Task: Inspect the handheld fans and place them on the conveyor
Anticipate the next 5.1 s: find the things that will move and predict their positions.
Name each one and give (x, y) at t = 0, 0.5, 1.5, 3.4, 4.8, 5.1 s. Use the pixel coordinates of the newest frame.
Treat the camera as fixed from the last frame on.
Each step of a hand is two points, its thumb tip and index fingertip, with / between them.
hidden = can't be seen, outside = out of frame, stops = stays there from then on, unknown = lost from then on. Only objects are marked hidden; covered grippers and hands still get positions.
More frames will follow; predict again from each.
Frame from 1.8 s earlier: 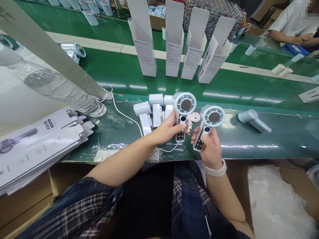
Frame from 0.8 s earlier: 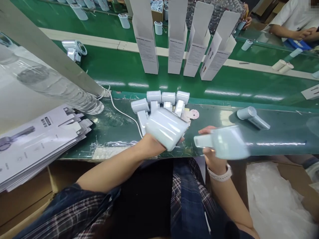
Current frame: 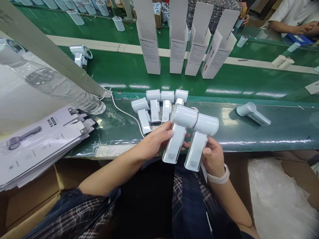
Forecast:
light blue handheld fan: (178, 131) (175, 130) (181, 127) (156, 95) (257, 111) (257, 111)
light blue handheld fan: (201, 137) (206, 134) (203, 130) (245, 116) (273, 114) (273, 114)
left hand: (176, 131)/(183, 127) (182, 138)/(184, 131) (179, 136)/(177, 125) (150, 100)/(136, 83) unknown
right hand: (205, 149)/(195, 138) (212, 133)/(195, 130) (209, 127)/(203, 120) (227, 133)/(245, 109) (195, 106)/(199, 98) (179, 102)/(187, 89)

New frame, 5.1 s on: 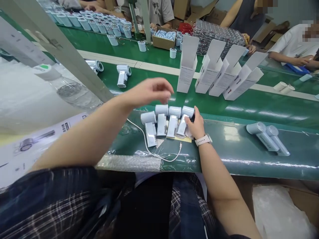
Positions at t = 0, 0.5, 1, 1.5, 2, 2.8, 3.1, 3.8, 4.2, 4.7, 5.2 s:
light blue handheld fan: (123, 74) (125, 71) (166, 99) (172, 120) (156, 114) (152, 113) (149, 114) (150, 119) (162, 126) (173, 116) (175, 118)
light blue handheld fan: (185, 119) (193, 120) (197, 125) (169, 126) (146, 117) (141, 113) (143, 114) (151, 115) (151, 125) (194, 137) (191, 135)
left hand: (167, 100)/(167, 94) (138, 62)/(142, 69) (175, 109)/(173, 104) (165, 107)/(184, 119) (148, 106)/(170, 118) (144, 106)/(166, 119) (139, 102)/(167, 117) (140, 113)/(167, 125) (170, 129)/(180, 123) (176, 120)/(181, 117) (184, 135)/(182, 121)
right hand: (185, 117)/(193, 106) (188, 118)/(197, 107) (196, 117)/(208, 107) (195, 125)/(201, 120) (167, 148)/(169, 147) (167, 141)/(168, 149) (172, 139)/(171, 150) (176, 139)/(174, 151) (187, 137)/(188, 127) (191, 141)/(196, 131) (190, 143)/(194, 134)

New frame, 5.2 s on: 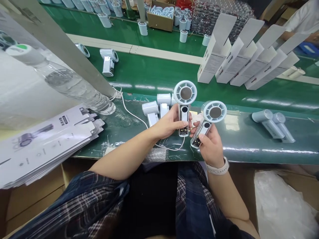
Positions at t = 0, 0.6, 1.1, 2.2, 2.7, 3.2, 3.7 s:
light blue handheld fan: (184, 105) (186, 107) (184, 106) hidden (194, 116) (198, 122) (189, 124)
light blue handheld fan: (210, 121) (210, 123) (210, 124) (229, 128) (214, 129) (218, 133) (218, 134)
right hand: (197, 133)/(200, 123) (199, 134)/(200, 126) (203, 132)/(201, 126) (234, 130)/(217, 129) (210, 134)/(208, 129) (221, 140)/(210, 132) (222, 134)/(208, 136)

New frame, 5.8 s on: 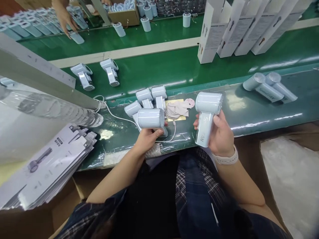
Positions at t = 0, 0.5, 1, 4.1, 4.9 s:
light blue handheld fan: (152, 120) (127, 128) (156, 113) (148, 133) (241, 88)
light blue handheld fan: (207, 116) (210, 117) (205, 119) (199, 117) (258, 85)
left hand: (166, 129)/(165, 125) (159, 133)/(157, 124) (164, 121)/(162, 118) (160, 145)/(144, 105) unknown
right hand: (213, 115)/(209, 109) (215, 116)/(211, 109) (210, 118)/(206, 110) (211, 126)/(207, 95) (236, 95)/(242, 85)

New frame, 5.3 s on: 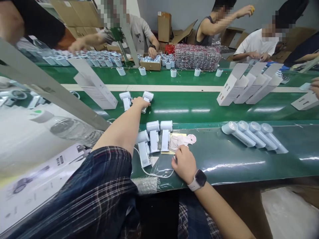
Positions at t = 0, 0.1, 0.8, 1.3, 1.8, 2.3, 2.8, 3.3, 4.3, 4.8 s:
light blue handheld fan: (147, 99) (143, 97) (144, 98) hidden (96, 139) (104, 140) (101, 140) (120, 140) (124, 136) (198, 142)
light blue handheld fan: (126, 100) (126, 100) (138, 99) (129, 124) (132, 132) (135, 135) (127, 134) (131, 139) (137, 134) (158, 134)
white charging cable: (142, 167) (143, 168) (144, 168) (140, 171) (133, 170) (137, 174) (134, 172) stops
left hand: (154, 104)/(142, 99) (151, 102)/(139, 97) (150, 101)/(143, 97) (126, 128)/(142, 123) (112, 125)/(146, 138) (113, 128)/(147, 139) (104, 132)/(144, 139) (108, 137)/(146, 145) (130, 137)/(157, 134) (157, 132)/(168, 136)
right hand: (173, 157)/(174, 158) (175, 157)/(175, 158) (173, 154)/(172, 148) (166, 158)/(166, 155) (152, 159)/(153, 166) (156, 162)/(153, 167) (157, 157)/(158, 168) (157, 161)/(160, 169) (175, 154)/(173, 153) (183, 157)/(192, 139)

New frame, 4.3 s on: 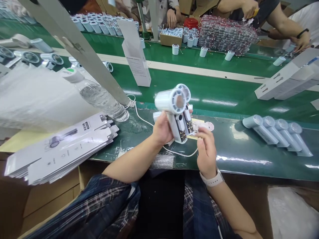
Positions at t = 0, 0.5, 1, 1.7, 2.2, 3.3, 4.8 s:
light blue handheld fan: (185, 105) (234, 130) (220, 132) (216, 134) (217, 135) (235, 141) (226, 144)
light blue handheld fan: (173, 111) (189, 115) (192, 116) (191, 117) (189, 114) (179, 140) (203, 136)
left hand: (167, 113)/(186, 116) (188, 113)/(194, 120) (196, 135)/(194, 120) (195, 135)/(193, 122) (195, 127)/(189, 119) (196, 155)/(191, 146) (209, 154)/(209, 140)
right hand: (199, 139)/(196, 138) (209, 143)/(219, 127) (208, 143)/(209, 137) (205, 146)/(207, 138) (208, 144)/(207, 138) (243, 146)/(222, 145) (231, 146)/(220, 143)

